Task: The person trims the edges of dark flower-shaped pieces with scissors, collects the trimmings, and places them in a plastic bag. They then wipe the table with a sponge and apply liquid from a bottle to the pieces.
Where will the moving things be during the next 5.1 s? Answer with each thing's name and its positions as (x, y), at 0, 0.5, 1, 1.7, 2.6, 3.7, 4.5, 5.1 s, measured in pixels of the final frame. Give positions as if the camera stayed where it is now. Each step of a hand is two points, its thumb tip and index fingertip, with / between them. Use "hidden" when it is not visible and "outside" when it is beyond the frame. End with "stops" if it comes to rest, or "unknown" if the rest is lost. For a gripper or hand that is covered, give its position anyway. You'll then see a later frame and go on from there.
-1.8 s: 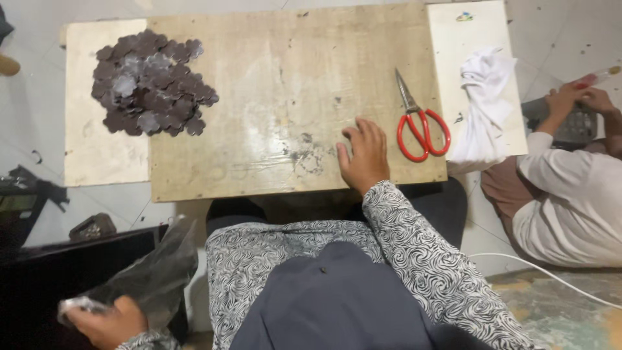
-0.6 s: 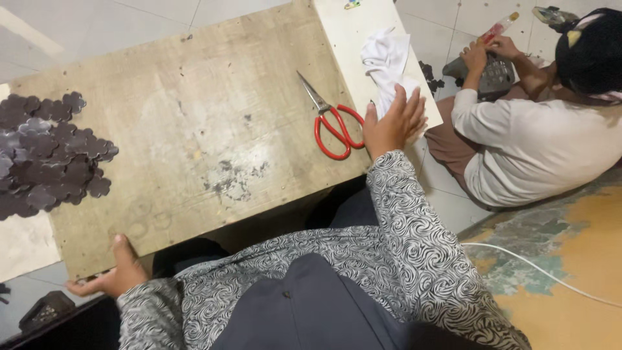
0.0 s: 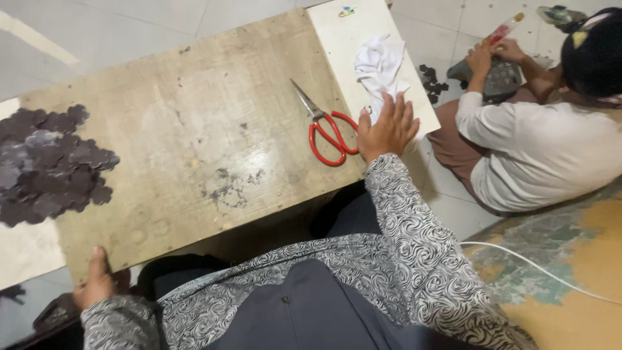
red-handled scissors: (324, 125) (324, 125) (324, 125) (324, 125) (317, 121) (298, 127) (306, 134) (450, 114)
single dark flower-shaped piece: hidden hidden (113, 191) (215, 146) (223, 153) (229, 163) (224, 164) (222, 166)
left hand: (98, 244)/(96, 250) (101, 246)/(95, 250) (167, 200)/(114, 199) (248, 176)/(211, 146) (238, 171)/(216, 155) (236, 173)/(222, 159) (232, 174)/(215, 159) (229, 176)/(213, 161)
right hand: (364, 115)/(386, 94) (366, 114)/(389, 93) (378, 111)/(396, 90) (370, 109)/(392, 88) (328, 140)/(342, 121) (311, 139)/(322, 125) (314, 146)/(330, 126) (452, 109)/(444, 120)

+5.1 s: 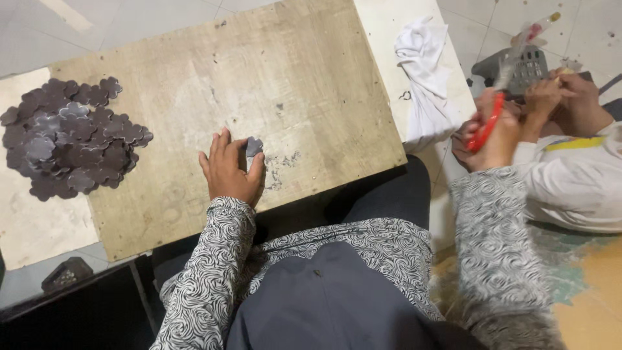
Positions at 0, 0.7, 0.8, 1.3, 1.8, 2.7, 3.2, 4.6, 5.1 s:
red-handled scissors: (494, 102) (514, 145) (518, 146) (502, 141) (496, 132) (361, 140) (333, 192) (322, 194) (342, 146)
yellow sponge piece: (564, 74) (564, 74) (564, 74) (564, 74) (469, 106) (318, 156) (285, 145) (287, 162) (276, 162)
left hand: (260, 157)/(244, 142) (260, 158)/(244, 142) (259, 159)/(244, 142) (256, 158)/(238, 142) (255, 159)/(237, 144) (313, 169)/(304, 150) (284, 153)/(279, 144) (292, 163)/(291, 159) (278, 168)/(281, 151)
right hand: (493, 97)/(480, 108) (491, 130)/(499, 146) (489, 137)/(509, 141) (475, 134)/(501, 137) (494, 126)/(502, 122) (334, 157)/(343, 154) (326, 207)/(324, 200) (319, 193)/(329, 216) (344, 161)/(356, 142)

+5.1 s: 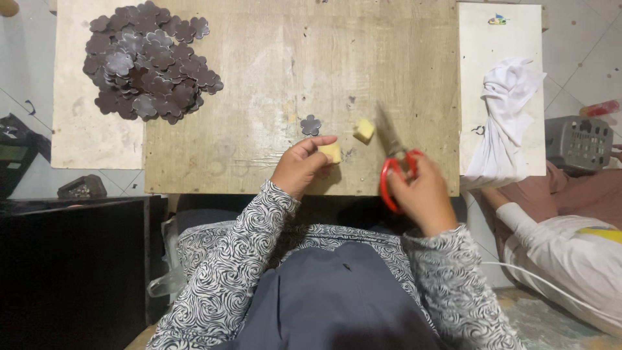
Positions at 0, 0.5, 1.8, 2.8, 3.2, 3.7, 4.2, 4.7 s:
red-handled scissors: (396, 157) (412, 127) (422, 136) stops
yellow sponge piece: (330, 152) (315, 141) (319, 147) (325, 141) (342, 154) hidden hidden hidden
yellow sponge piece: (364, 129) (364, 129) (571, 216) hidden hidden hidden hidden hidden
single dark flower-shaped piece: (310, 124) (310, 124) (310, 124) (310, 124) (310, 124) (307, 117) (222, 101) (228, 105)
left hand: (327, 157)/(335, 143) (312, 151)/(307, 132) (313, 157)/(308, 155) (317, 156)/(317, 150) (332, 164)/(322, 140) (333, 150)/(313, 114) (226, 81)/(156, 42) (221, 75)/(174, 52)
right hand: (392, 173)/(408, 158) (398, 147)/(412, 134) (550, 190)/(549, 185) (555, 145)/(614, 140) (356, 155)/(354, 139) (377, 144)/(376, 135) (372, 147)/(371, 137) (371, 149)/(369, 137)

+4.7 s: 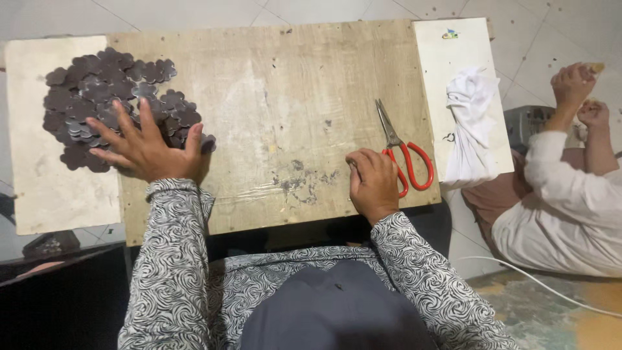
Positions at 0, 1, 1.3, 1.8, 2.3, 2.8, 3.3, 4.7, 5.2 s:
plastic bottle with red label and yellow cap: hidden (538, 201) (564, 199) (554, 126) (547, 127) (531, 108) (498, 94) (448, 120) (448, 120)
single dark flower-shaped piece: (207, 144) (207, 144) (207, 144) (207, 144) (207, 144) (207, 144) (207, 144) (211, 143) (276, 158)
left hand: (195, 115)/(142, 97) (204, 158)/(152, 139) (206, 160)/(154, 138) (203, 158)/(152, 135) (203, 157)/(150, 137) (282, 161)/(253, 128) (281, 158)/(249, 126) (225, 163)/(214, 147) (277, 173)/(274, 160)
right hand: (353, 167)/(350, 156) (525, 190)/(577, 188) (555, 186)/(579, 187) (553, 105)/(606, 92) (516, 120)/(592, 98) (481, 108)/(515, 89) (447, 113)/(490, 82) (381, 159)/(397, 140) (371, 164)/(373, 144)

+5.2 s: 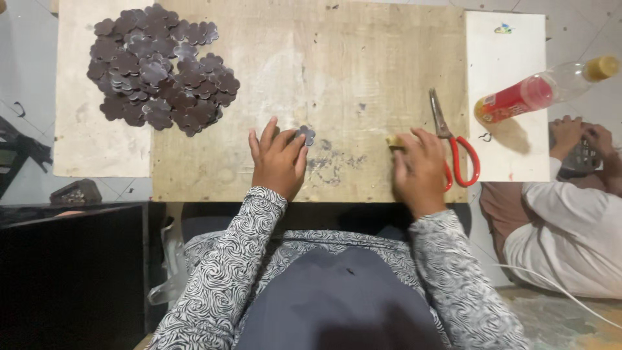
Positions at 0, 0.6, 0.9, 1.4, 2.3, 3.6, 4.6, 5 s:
plastic bottle with red label and yellow cap: (539, 91) (562, 95) (531, 144) (400, 187) (381, 170) (386, 168) stops
yellow sponge piece: (395, 142) (397, 142) (400, 142) (351, 143) (355, 146) (355, 141) (354, 147) (352, 147)
left hand: (303, 152)/(301, 138) (371, 160)/(372, 140) (393, 150)/(396, 131) (355, 153)/(344, 133) (353, 152)/(356, 134) (357, 149)/(357, 137) stops
right hand: (398, 154)/(404, 134) (502, 88)/(558, 70) (478, 153)/(517, 127) (387, 209)/(411, 170) (391, 193)/(405, 152) (397, 192)/(407, 143) (409, 185)/(407, 141) (409, 183)/(405, 140)

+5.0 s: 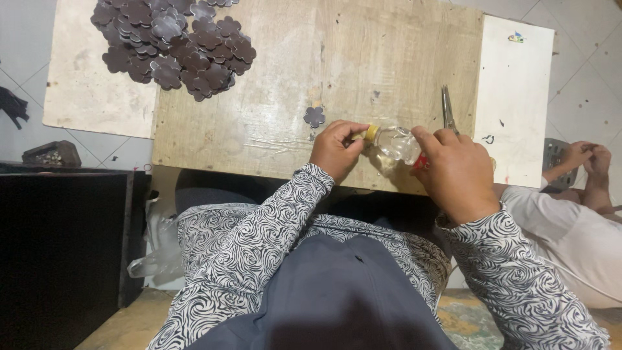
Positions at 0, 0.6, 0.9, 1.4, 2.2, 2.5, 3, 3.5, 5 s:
plastic bottle with red label and yellow cap: (404, 148) (403, 144) (402, 144) (400, 140) (478, 138) (585, 126) (560, 134) (530, 135) (530, 135)
yellow sponge piece: (360, 134) (359, 129) (357, 127) (356, 128) (362, 119) (364, 126) (379, 138) (386, 141) (425, 151)
pile of dark flower-shaped pieces: (172, 42) (172, 42) (172, 42) (172, 42) (172, 42) (172, 42) (172, 42) (172, 42) (366, 93)
left hand: (362, 140)/(367, 128) (360, 136)/(364, 124) (360, 136)/(364, 122) (356, 136)/(362, 123) (359, 128)/(359, 114) (363, 132)/(361, 118) (379, 145)/(376, 132) (385, 155)/(383, 132) (369, 111)/(332, 50)
right hand: (414, 174)/(416, 131) (410, 170)/(416, 128) (406, 171)/(415, 130) (415, 157)/(409, 126) (450, 152)/(488, 123) (552, 118)/(620, 109) (569, 133)/(595, 130) (400, 146)/(394, 134) (429, 156)/(439, 147)

